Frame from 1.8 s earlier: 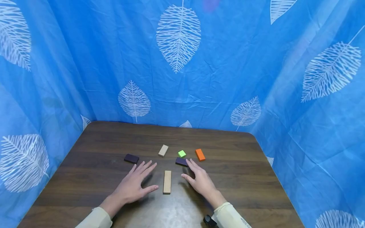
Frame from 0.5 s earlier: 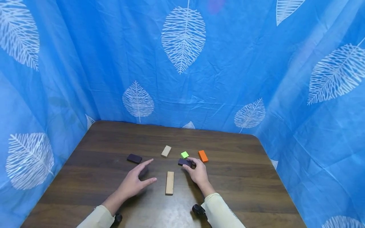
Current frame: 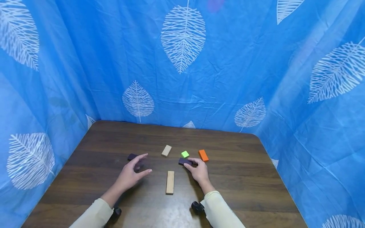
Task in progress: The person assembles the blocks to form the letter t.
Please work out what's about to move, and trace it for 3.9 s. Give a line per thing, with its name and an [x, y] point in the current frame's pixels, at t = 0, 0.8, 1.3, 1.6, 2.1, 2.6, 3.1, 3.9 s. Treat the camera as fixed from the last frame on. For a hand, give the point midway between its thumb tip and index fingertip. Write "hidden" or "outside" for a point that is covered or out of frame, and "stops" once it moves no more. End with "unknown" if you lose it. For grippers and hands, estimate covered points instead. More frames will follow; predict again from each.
dark purple rectangular block: [133, 157] [133, 157] [135, 158] [135, 158] [135, 159] [135, 160] [145, 159] [162, 165]
left hand: [149, 163] [137, 156] [135, 157] [135, 157] [136, 158] [137, 160] [147, 160] [163, 166]

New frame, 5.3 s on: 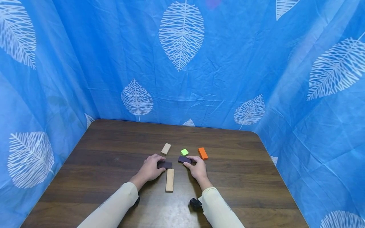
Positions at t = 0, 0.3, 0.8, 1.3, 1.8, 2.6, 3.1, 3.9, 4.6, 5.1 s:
dark purple rectangular block: [185, 160] [184, 159] [185, 160] [185, 160] [185, 160] [181, 163] [179, 165] stops
right hand: [187, 161] [187, 161] [187, 161] [186, 161] [186, 162] [182, 164] [179, 166] [178, 167] [175, 169] [174, 170]

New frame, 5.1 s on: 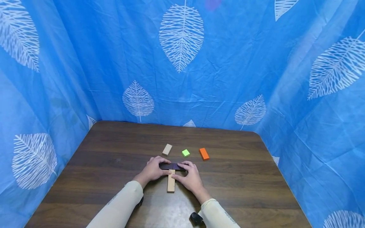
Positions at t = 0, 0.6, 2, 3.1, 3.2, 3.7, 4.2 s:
left hand: [172, 169] [172, 169] [174, 164] [168, 149] [168, 148] [169, 148] [171, 150]

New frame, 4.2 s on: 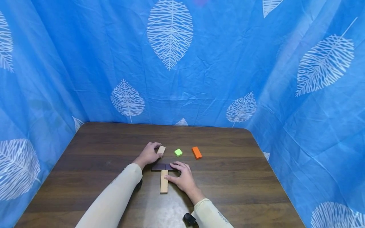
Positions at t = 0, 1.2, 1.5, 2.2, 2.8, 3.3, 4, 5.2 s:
short light wooden block: [161, 151] [165, 156] stops
left hand: [162, 150] [165, 155] [165, 155] [165, 155] [166, 167] stops
right hand: [169, 171] [168, 171] [169, 171] [169, 171] [169, 171] [168, 172] [168, 171] [181, 153]

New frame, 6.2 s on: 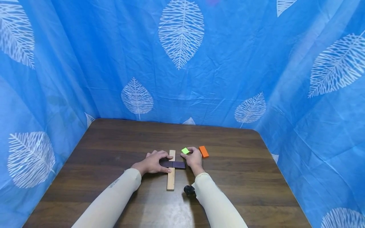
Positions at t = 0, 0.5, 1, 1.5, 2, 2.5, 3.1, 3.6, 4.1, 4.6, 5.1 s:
lime green square block: [185, 151] [186, 153] [187, 161] [182, 182] [176, 193] [173, 195] stops
right hand: [185, 152] [186, 154] [187, 162] [181, 185] [175, 197] [172, 199] [171, 200] [172, 200] [191, 173] [205, 151] [206, 154]

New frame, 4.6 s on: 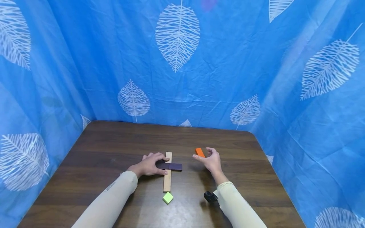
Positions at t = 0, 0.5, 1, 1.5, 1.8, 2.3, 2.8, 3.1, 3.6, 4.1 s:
orange rectangular block: [200, 153] [200, 153] [200, 153] [200, 154] [199, 156] [196, 163] [193, 175] [189, 186] [183, 196] [181, 198]
right hand: [201, 153] [202, 155] [201, 154] [200, 155] [199, 158] [196, 165] [193, 177] [188, 188] [182, 199] [180, 202]

